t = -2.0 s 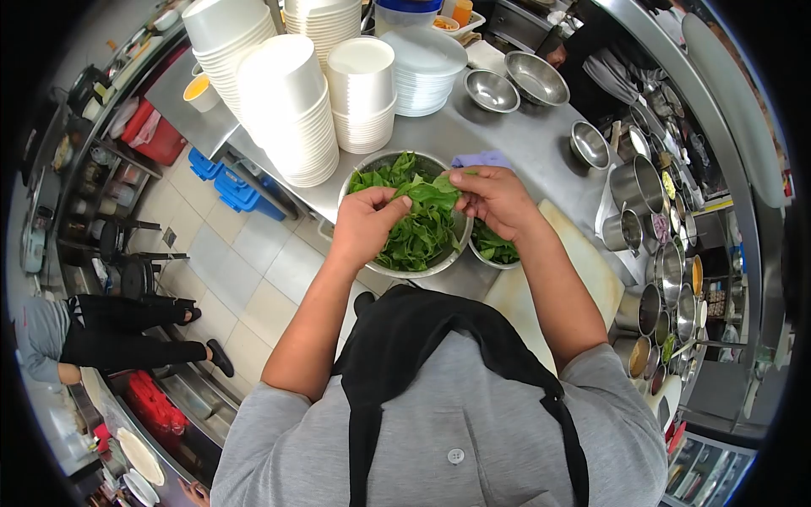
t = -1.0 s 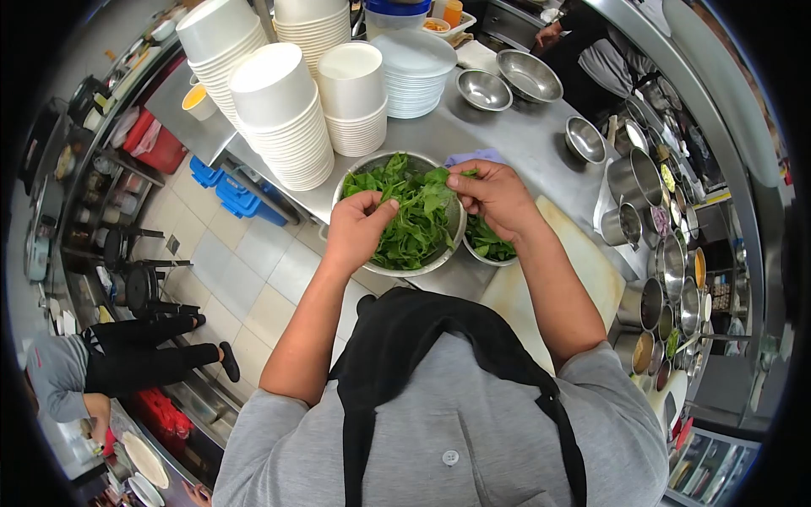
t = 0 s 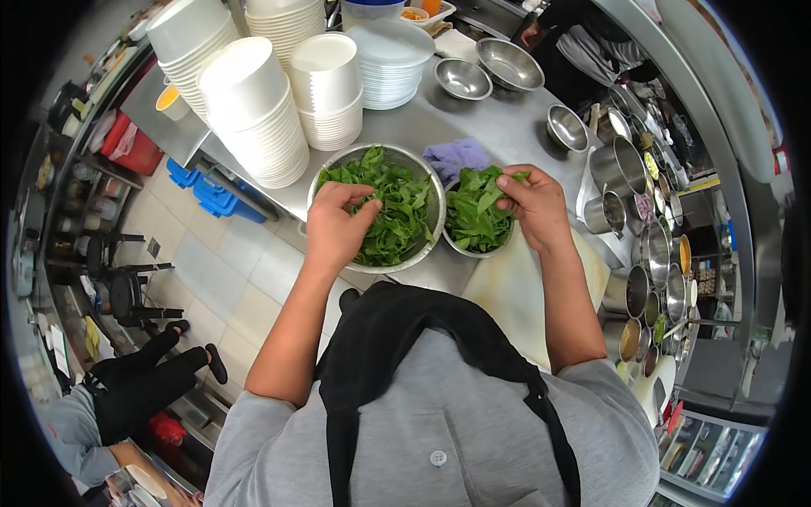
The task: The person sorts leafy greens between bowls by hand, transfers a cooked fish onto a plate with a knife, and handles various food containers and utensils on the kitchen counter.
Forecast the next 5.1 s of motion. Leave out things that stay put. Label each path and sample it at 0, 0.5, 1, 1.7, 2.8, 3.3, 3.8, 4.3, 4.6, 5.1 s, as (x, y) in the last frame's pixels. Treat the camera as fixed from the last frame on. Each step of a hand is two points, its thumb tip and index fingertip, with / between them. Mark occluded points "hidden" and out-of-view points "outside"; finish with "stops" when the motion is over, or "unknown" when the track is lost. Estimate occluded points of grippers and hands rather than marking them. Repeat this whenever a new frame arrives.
bunch of leafy greens: (488, 194) (474, 213) (491, 210) stops
left hand: (378, 205)/(369, 191) (344, 210)/(336, 198) (366, 220)/(358, 209) (364, 218)/(354, 195) (376, 210)/(366, 197) (376, 220)/(368, 216) (358, 225)/(347, 197) (366, 214)/(361, 202) (347, 211)/(344, 201) (358, 194)/(348, 194)
right hand: (494, 182)/(495, 174) (490, 221)/(498, 208) (435, 219)/(419, 198) (395, 194)/(385, 187) (400, 196)/(398, 178) (405, 208)/(402, 196) (408, 204)/(405, 198) (399, 198)/(399, 187) (411, 179)/(414, 174) (422, 167)/(417, 166)

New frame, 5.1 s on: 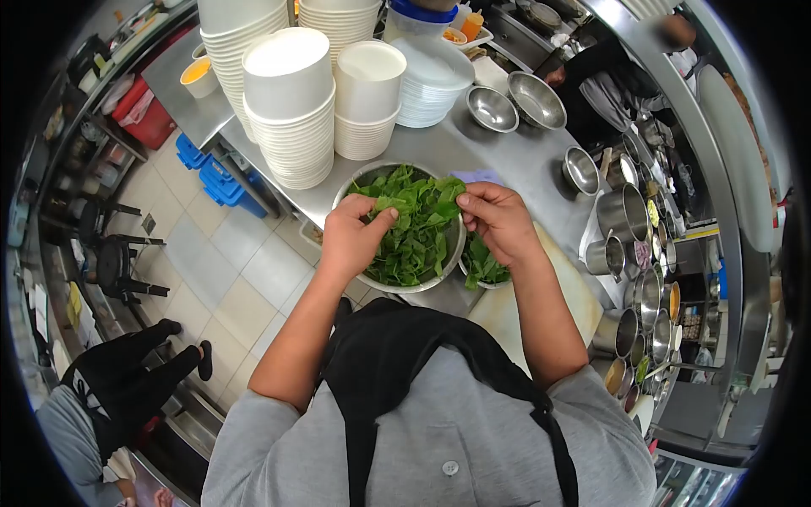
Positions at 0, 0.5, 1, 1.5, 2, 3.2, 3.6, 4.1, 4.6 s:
left hand: (391, 213)/(379, 211) (383, 198)/(382, 198) (393, 206)/(392, 215) (390, 208)/(393, 207) (407, 219)/(406, 206) (376, 229)/(374, 216) (405, 232)/(406, 217) (396, 235)/(395, 220) (403, 249)/(391, 197)
right hand: (460, 198)/(454, 195) (443, 232)/(435, 219) (423, 236)/(417, 227) (441, 234)/(439, 221) (502, 221)/(502, 205) (451, 234)/(458, 226) (458, 229)/(470, 228) (514, 258)/(520, 249) (450, 263)/(452, 244)

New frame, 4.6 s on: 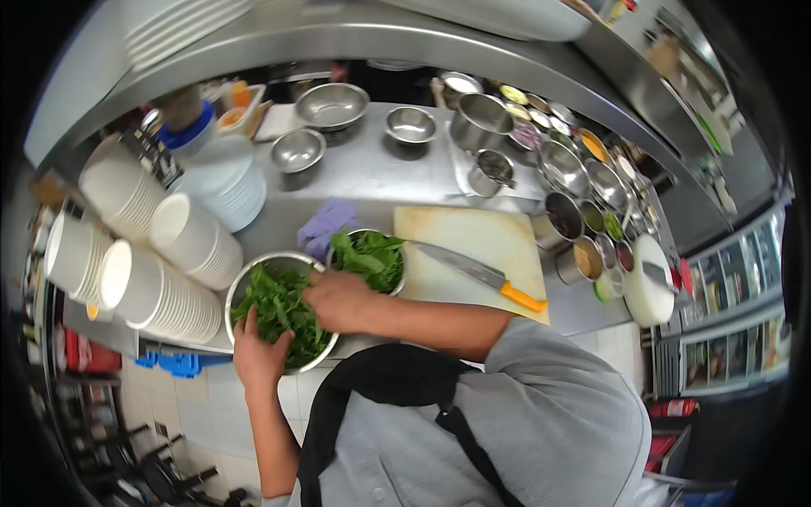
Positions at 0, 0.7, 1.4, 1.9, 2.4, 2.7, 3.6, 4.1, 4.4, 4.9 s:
left hand: (287, 334)/(250, 306) (265, 326)/(258, 319) (265, 339)/(243, 318) (302, 312)/(279, 275) (419, 334)/(406, 306) (498, 359)/(486, 333) (395, 431)/(392, 433) (386, 313)/(375, 314) (383, 324)/(375, 320) (391, 438)/(399, 436)
right hand: (327, 315)/(319, 300) (303, 298)/(303, 295) (396, 252)/(403, 240) (530, 260)/(533, 253) (590, 268)/(588, 272) (570, 345)/(570, 346) (511, 406)/(509, 396) (548, 376)/(547, 368) (554, 368)/(549, 364) (581, 320)/(581, 320)

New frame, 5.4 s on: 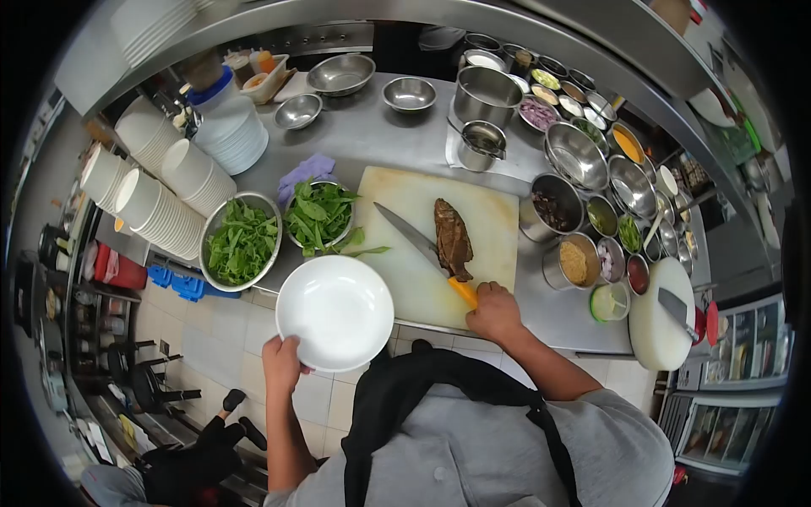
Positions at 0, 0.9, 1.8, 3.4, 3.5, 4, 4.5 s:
yellow-handled knife: (433, 256) (501, 267) (492, 273) hidden hidden (472, 232) (472, 232)
white plate: (335, 313) (384, 266) (423, 241) (410, 249) stops
fried whole fish: (452, 237) (452, 237) (459, 222) (424, 255) stops
left hand: (292, 337)/(303, 344) (339, 264)/(340, 281) (381, 238)/(380, 250) unknown
right hand: (478, 310)/(482, 292) (515, 311)/(517, 296) (515, 319)/(513, 306) unknown

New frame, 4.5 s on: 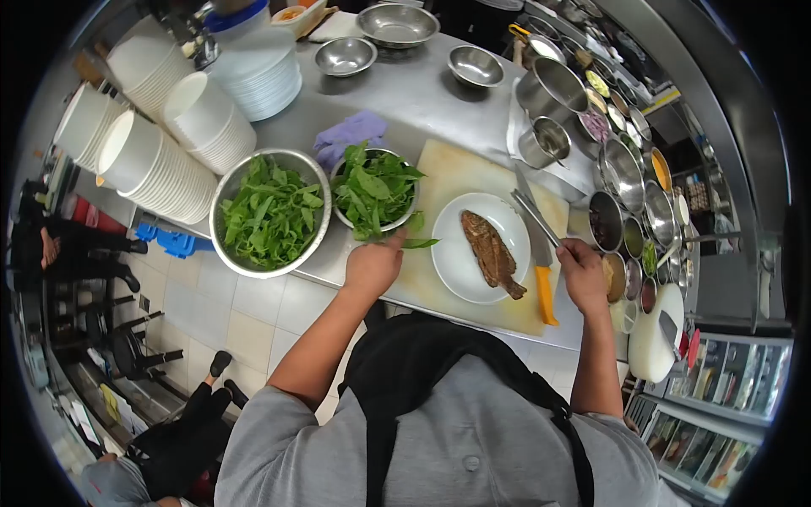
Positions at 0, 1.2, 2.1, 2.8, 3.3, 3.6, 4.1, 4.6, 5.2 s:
small steel bowl: (375, 191) (375, 191) (375, 191) (375, 191) (376, 190) (373, 190) (343, 149) (261, 200) (280, 154)
metal tongs: (540, 221) (576, 275) (551, 247) (550, 242) (492, 179) (401, 138) (380, 99) (225, 174) (224, 112)
bunch of leafy greens: (375, 190) (375, 190) (375, 190) (375, 190) (385, 181) (378, 181) (347, 137) (271, 212) (280, 212)
left hand: (400, 248)/(394, 247) (420, 221)/(418, 217) (340, 220)/(335, 200) (374, 208)/(352, 171) (404, 210)/(384, 155) (404, 205)/(378, 157) (379, 167)/(358, 116) (296, 226)/(285, 189) (238, 171)/(218, 158)
right hand: (563, 249)/(564, 246) (581, 304)/(582, 296) (564, 280)/(564, 272) (558, 280)/(558, 271) (497, 230)/(508, 221) (412, 164)/(415, 158) (388, 132)/(398, 122) (273, 166)/(273, 158) (285, 121)/(286, 109)

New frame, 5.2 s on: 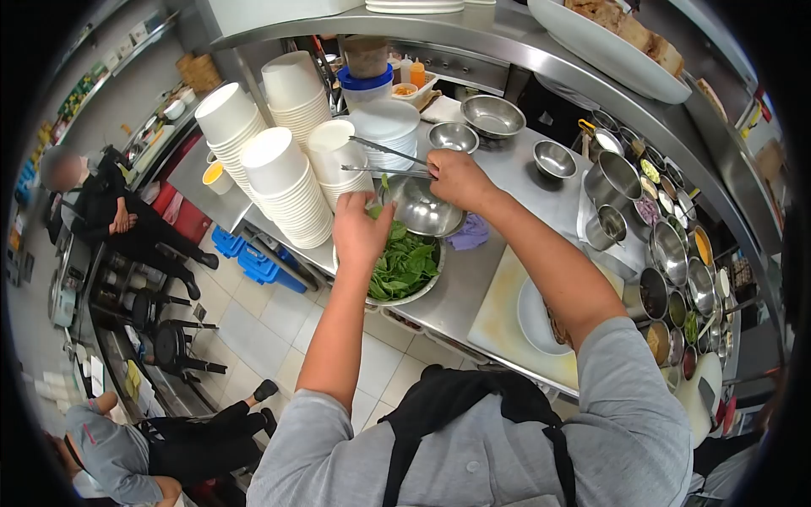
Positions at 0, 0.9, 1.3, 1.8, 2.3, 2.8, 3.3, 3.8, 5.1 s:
large steel bowl of greens: (390, 253) (390, 253) (390, 252) (419, 205) stops
small steel bowl: (424, 205) (492, 133) (552, 155) (550, 158) (542, 182) (708, 306) (733, 343) (730, 354) (730, 354)
small steel bowl: (554, 160) (554, 160) (554, 160) (550, 164) (538, 187) (702, 308) hidden hidden hidden
metal tongs: (390, 160) hidden hidden (583, 170) (569, 158) (726, 320) (740, 354) (747, 377) (653, 322)
metal spoon: hidden hidden hidden hidden hidden (604, 213) (604, 213) (604, 213) (547, 295)
bunch of leafy greens: (399, 260) (399, 260) (391, 254) (418, 206) stops
left hand: (391, 209)/(375, 193) (368, 262)/(353, 232) (351, 275)/(359, 283) (394, 238)/(404, 246) (433, 282)/(435, 300) (496, 288)/(491, 300) (565, 374)/(550, 381) (631, 324)/(623, 321) (537, 323)/(530, 325)
right hand: (436, 181)/(440, 172) (507, 147)/(512, 148) (557, 164)/(560, 167) (560, 178)/(559, 179) (561, 187)/(564, 186) (715, 326)/(716, 325) (729, 353)/(730, 359) (731, 364)/(728, 363) (661, 342)/(659, 334)

